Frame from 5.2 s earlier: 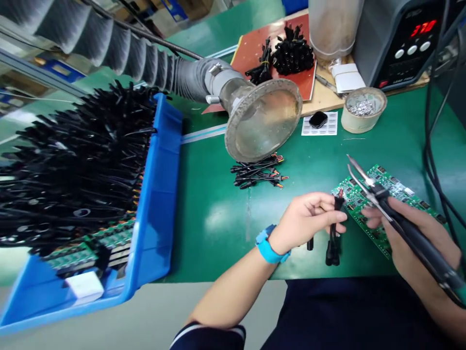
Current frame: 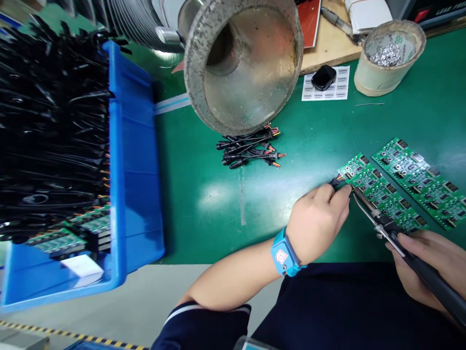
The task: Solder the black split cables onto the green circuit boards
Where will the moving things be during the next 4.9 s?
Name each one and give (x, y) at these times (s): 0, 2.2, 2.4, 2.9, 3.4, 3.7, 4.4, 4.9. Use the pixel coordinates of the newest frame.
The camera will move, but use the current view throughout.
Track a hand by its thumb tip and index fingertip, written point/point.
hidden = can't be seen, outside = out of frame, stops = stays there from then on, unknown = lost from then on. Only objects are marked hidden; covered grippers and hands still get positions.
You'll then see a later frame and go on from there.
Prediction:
soldering iron: (408, 255) (424, 250) (424, 251) (423, 251) (417, 249) (415, 250) (411, 248) (415, 241)
black split cable: (336, 194) (321, 195) (334, 193) (321, 195) (324, 194) (321, 196) (313, 198) (314, 198)
left hand: (347, 203)/(348, 189) (350, 191)/(341, 188) (348, 190)/(346, 189) (352, 196)/(346, 187) (350, 188)/(349, 190) (349, 192)/(347, 189) stops
right hand: (393, 254)/(388, 241) (413, 255)/(420, 241) (414, 255)/(421, 244) (412, 257)/(416, 244) (408, 258)/(414, 245) (403, 255)/(408, 244) (398, 254)/(396, 240) (415, 260)/(415, 247)

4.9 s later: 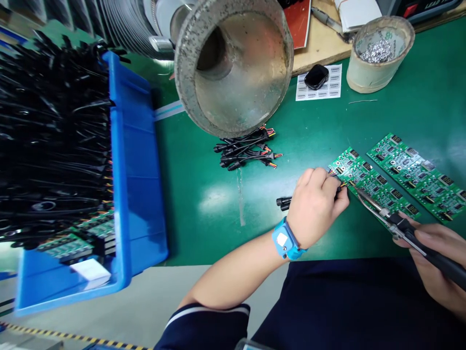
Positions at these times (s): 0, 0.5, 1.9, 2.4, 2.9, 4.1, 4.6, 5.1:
soldering iron: (411, 236) (408, 238) hidden hidden (439, 213) (418, 218) (426, 239) (432, 256)
black split cable: (309, 196) (309, 197) (318, 192) stops
black split cable: hidden hidden (243, 158) (255, 161) (354, 226) (348, 226) (343, 213) (341, 208)
left hand: (346, 190)/(338, 189) (348, 195)/(342, 190) (304, 162)/(305, 154) (255, 165)/(264, 157) (374, 226)/(358, 204) (366, 213)/(371, 202) (367, 208)/(357, 194) (355, 210)/(357, 202)
right hand: (412, 255)/(411, 241) (405, 249)/(401, 236) unknown

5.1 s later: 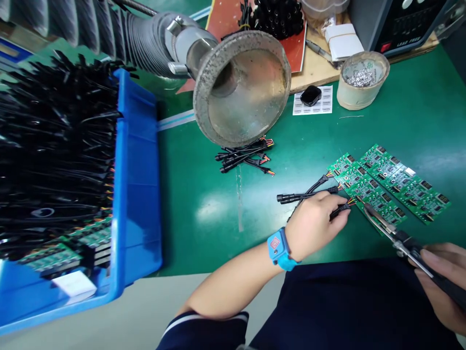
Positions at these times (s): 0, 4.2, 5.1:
soldering iron: (417, 253) (398, 237) (394, 240)
black split cable: (335, 211) (331, 198) (327, 202)
left hand: (348, 213)/(350, 206) (340, 200)/(338, 190) (341, 200)/(343, 194)
right hand: (416, 272)/(417, 254) (399, 253)/(395, 237) (390, 252)/(388, 233)

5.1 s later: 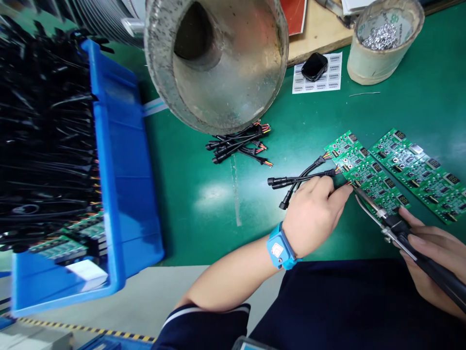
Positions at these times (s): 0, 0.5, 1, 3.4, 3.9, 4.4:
soldering iron: (408, 243) (419, 238) (416, 243) hidden hidden (443, 213)
black split cable: (331, 195) (330, 194) (329, 193) (318, 188) (314, 193) (314, 193)
black split cable: hidden hidden hidden (230, 147) (248, 152) (347, 232)
left hand: (348, 196)/(350, 188) (352, 199)/(347, 186) (338, 196)/(341, 198) (334, 179)/(327, 159) (255, 151)/(257, 148) (356, 224)/(360, 209)
right hand: (400, 253)/(404, 238) (415, 255)/(417, 243) (414, 259)/(418, 247) unknown

